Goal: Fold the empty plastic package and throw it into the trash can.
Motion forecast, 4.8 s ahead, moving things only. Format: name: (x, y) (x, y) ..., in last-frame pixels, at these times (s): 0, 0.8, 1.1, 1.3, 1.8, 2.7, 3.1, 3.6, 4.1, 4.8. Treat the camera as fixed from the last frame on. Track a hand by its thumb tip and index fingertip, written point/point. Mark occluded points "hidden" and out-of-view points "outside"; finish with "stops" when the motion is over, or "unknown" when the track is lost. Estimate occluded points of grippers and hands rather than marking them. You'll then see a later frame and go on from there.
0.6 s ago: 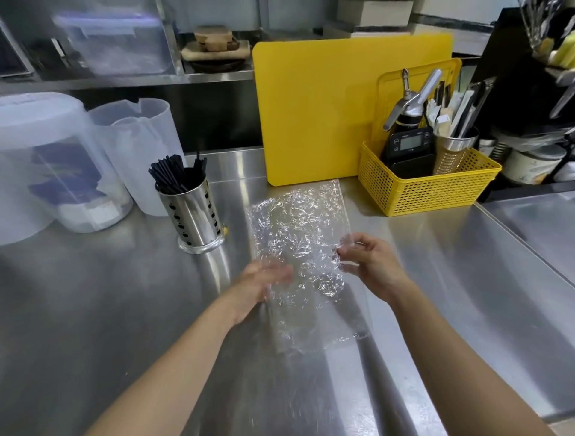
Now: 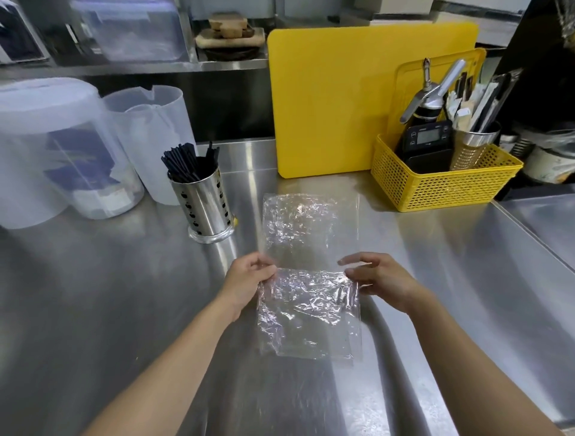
clear plastic package: (310, 274) (311, 296) (302, 287) (306, 292) (296, 310) (375, 313) outside outside outside outside
left hand: (275, 268)/(278, 265) (282, 297)/(269, 273) (273, 290)/(267, 279) (269, 289)/(268, 286) (245, 290)/(257, 296) (341, 321)/(340, 313) (567, 381)/(561, 372) outside outside outside
right hand: (344, 275)/(338, 266) (358, 267)/(345, 257) (335, 297)/(331, 289) (341, 293)/(335, 283) (346, 297)/(333, 300) (422, 330)/(428, 328) outside outside outside outside

